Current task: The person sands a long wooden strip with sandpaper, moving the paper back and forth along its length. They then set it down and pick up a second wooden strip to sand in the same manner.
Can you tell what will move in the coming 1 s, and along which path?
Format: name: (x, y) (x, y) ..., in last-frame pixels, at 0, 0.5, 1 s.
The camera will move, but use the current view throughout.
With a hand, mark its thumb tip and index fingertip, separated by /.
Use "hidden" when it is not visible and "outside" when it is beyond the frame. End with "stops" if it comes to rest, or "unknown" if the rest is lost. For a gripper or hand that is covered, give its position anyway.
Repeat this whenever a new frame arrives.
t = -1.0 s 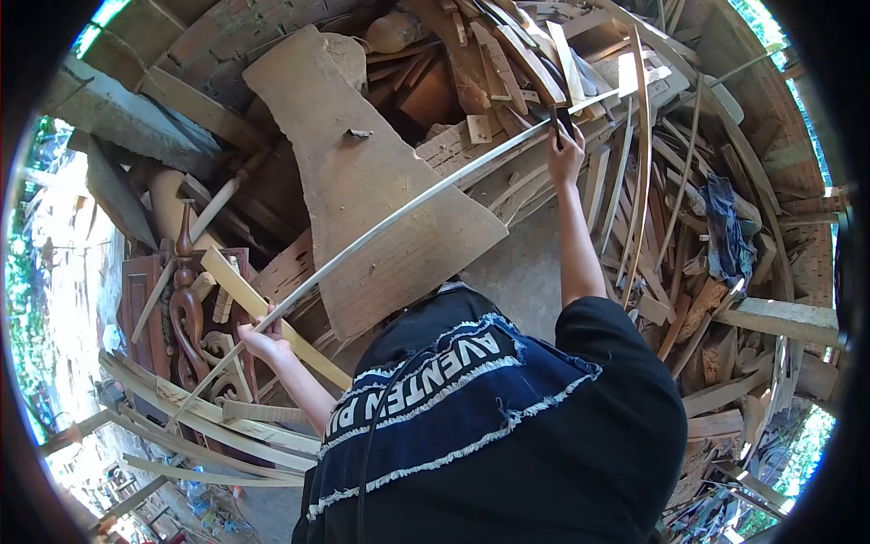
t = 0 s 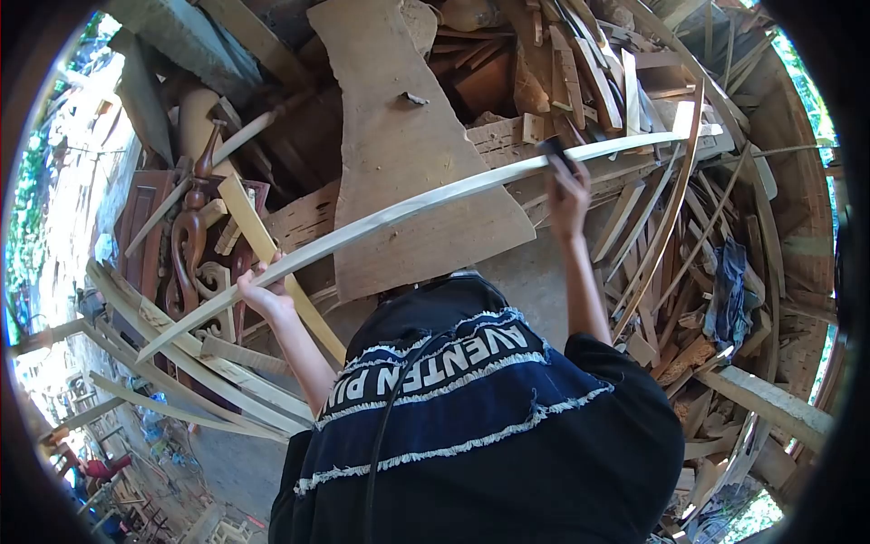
dark folded sandpaper: (556, 151) (515, 167) (485, 176)
left hand: (246, 270)/(256, 266) (228, 275)/(240, 268) (228, 271)/(237, 263)
right hand: (554, 172)/(556, 160) (522, 186)/(520, 175) (490, 195)/(487, 183)

